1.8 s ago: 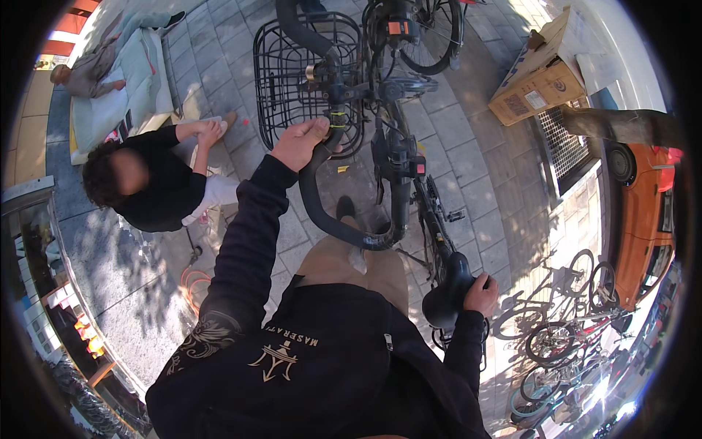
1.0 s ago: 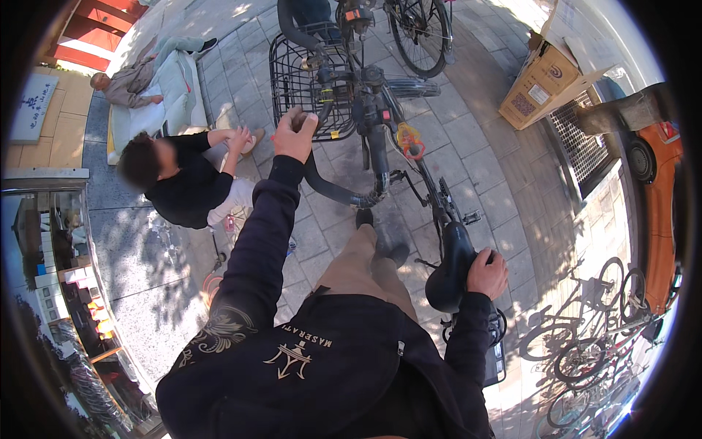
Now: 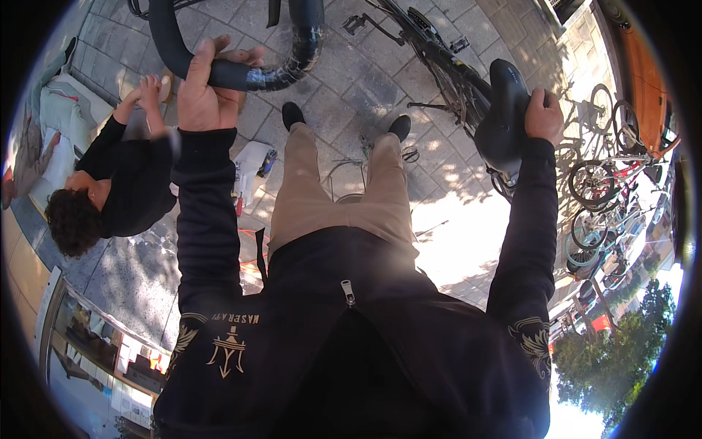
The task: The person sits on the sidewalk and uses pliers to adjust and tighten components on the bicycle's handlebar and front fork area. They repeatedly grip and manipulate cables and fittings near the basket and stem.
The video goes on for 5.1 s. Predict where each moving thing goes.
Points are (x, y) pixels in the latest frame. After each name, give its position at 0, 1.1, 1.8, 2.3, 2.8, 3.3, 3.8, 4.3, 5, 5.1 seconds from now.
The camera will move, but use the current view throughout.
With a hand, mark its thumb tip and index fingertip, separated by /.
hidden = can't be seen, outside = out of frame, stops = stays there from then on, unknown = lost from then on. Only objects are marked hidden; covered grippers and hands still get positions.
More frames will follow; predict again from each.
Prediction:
green-handled pliers: (366, 146) (366, 146) (366, 143) (366, 141) (363, 148) (354, 125) (356, 81) (407, 80) hidden hidden
left hand: (203, 47)/(228, 42) (179, 78)/(217, 34) (176, 79)/(199, 39) unknown
right hand: (540, 89)/(542, 92) (333, 194)/(335, 188) (310, 151)/(310, 149) (367, 133)/(369, 137) (361, 152)/(363, 152) (351, 122)/(356, 123) (362, 87)/(361, 83) (384, 102)/(392, 91) outside outside

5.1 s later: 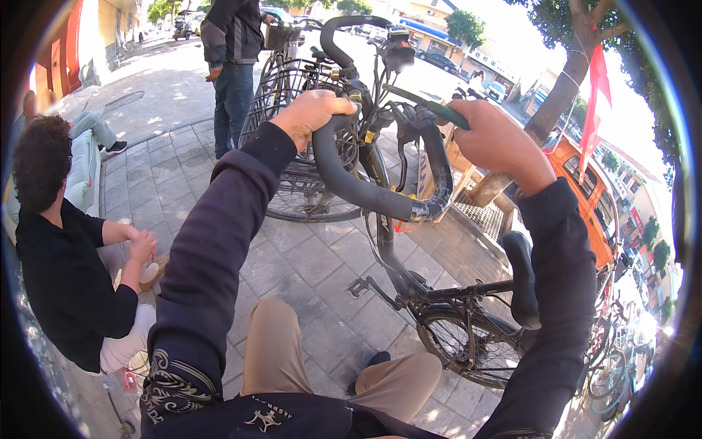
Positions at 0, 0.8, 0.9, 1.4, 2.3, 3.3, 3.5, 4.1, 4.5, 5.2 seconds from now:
green-handled pliers: (430, 106) (392, 88) (386, 82) (383, 79) (399, 102) (364, 78) (366, 78) (343, 74) (377, 103) (413, 94)
short yellow-green wire tie: hidden (360, 100) (360, 100) (359, 98) (363, 105) (346, 102) (347, 103) (344, 105) (354, 104) hidden
left hand: (352, 105)/(343, 104) (353, 101)/(361, 106) (354, 101)/(361, 106) (354, 101)/(361, 108) stops
right hand: (467, 131)/(448, 116) (452, 98)/(432, 92) (452, 89)/(430, 81) (446, 72)/(421, 69) (432, 119)/(451, 124) (426, 65)/(417, 63) (427, 62)/(419, 63) (391, 55)/(399, 56) (444, 125)/(443, 131) (480, 113)/(477, 112)

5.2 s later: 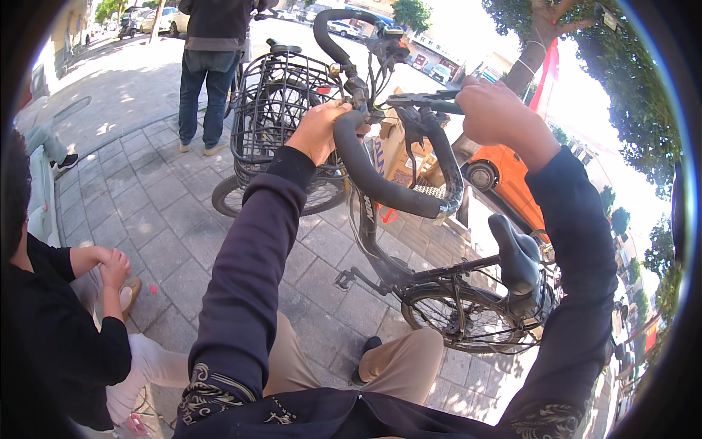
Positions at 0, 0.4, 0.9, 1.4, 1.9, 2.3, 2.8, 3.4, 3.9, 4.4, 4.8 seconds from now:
green-handled pliers: (430, 101) (427, 90) (413, 100) (405, 97) (393, 87) (407, 100) (417, 114) (420, 132) (429, 127) (520, 170) (526, 201)
left hand: (348, 104)/(361, 107) (347, 105)/(358, 108) (349, 99)/(355, 102) (349, 99)/(354, 103) (350, 98)/(354, 100) (359, 100)/(360, 100) (365, 99)/(367, 101) (364, 98)/(366, 101) (362, 98)/(364, 100) (358, 100)/(359, 101) (343, 96)/(347, 99)
right hand: (478, 118)/(473, 116) (465, 109)/(465, 107) (459, 113)/(458, 108) (447, 113)/(445, 106) (438, 90)/(438, 89) (442, 105)/(436, 98) (437, 129)/(436, 129) (427, 138)/(423, 133) (443, 142)/(438, 136) (519, 190)/(517, 182) (521, 197)/(520, 194)

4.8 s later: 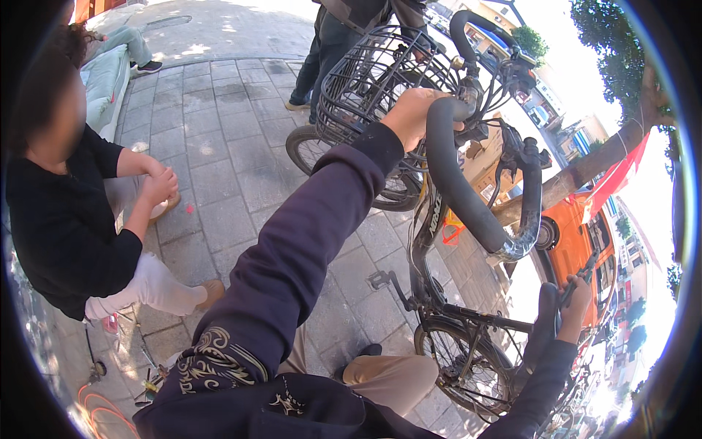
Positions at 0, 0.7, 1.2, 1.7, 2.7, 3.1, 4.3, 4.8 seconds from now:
green-handled pliers: (579, 280) (564, 250) (560, 263) (564, 270) (558, 275) (557, 272) (564, 267) (564, 284)
left hand: (456, 96)/(457, 101) (424, 118)/(471, 146) (434, 160)/(463, 210) (449, 236)/(496, 259) (371, 280)/(371, 290) (363, 279)/(361, 288) (366, 282)/(357, 289) (344, 263)/(344, 275)
right hand: (576, 274)/(576, 270) (558, 271)/(558, 265) (554, 283)/(554, 278) (556, 286)/(558, 282) (550, 298)/(554, 293) (549, 294)/(553, 290) (553, 286)/(556, 281) (555, 304)/(558, 296)

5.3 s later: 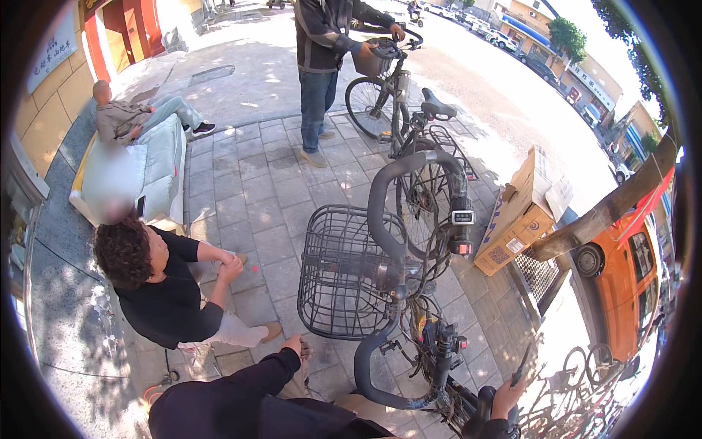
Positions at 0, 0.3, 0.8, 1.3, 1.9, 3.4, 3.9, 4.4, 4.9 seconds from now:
green-handled pliers: (519, 371) (541, 363) (561, 268) (482, 154) (409, 109) (407, 76) (405, 59) (396, 47) (377, 41)
left hand: (298, 333)/(303, 339) (259, 310)/(266, 317) (274, 248)/(282, 258) (281, 192)/(286, 201) (293, 130)/(295, 138) (391, 28)/(394, 29) (387, 42)/(398, 45) (392, 46)/(400, 49) (399, 50)/(404, 54)
right hand: (512, 381)/(516, 376) (525, 371)/(528, 368) (538, 284)/(541, 279) (475, 164)/(476, 159) (402, 114)/(401, 112) (396, 78)/(397, 78) (394, 61)/(395, 60) (385, 47)/(386, 46) (364, 37)/(370, 39)

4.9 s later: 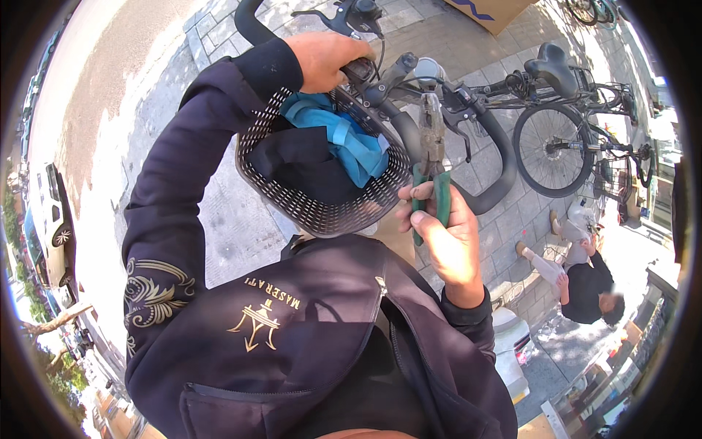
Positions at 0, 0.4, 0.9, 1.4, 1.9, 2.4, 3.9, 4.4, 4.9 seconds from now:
green-handled pliers: (431, 162) (346, 149) (341, 133) (339, 123) (336, 123) (325, 130) (264, 150) stops
left hand: (335, 72)/(369, 55) (333, 74)/(370, 65) (350, 66)/(379, 56) (352, 69)/(383, 62) (349, 69)/(378, 62) (341, 71)/(373, 61) (298, 59)/(320, 51) (311, 58)/(330, 53) (317, 61)/(329, 52)
right hand: (417, 217)/(413, 191) (333, 185)/(333, 164) (317, 160)/(324, 143) (310, 145)/(319, 134) (308, 143)/(320, 133) (299, 151)/(306, 146) (242, 167)/(262, 152) stops

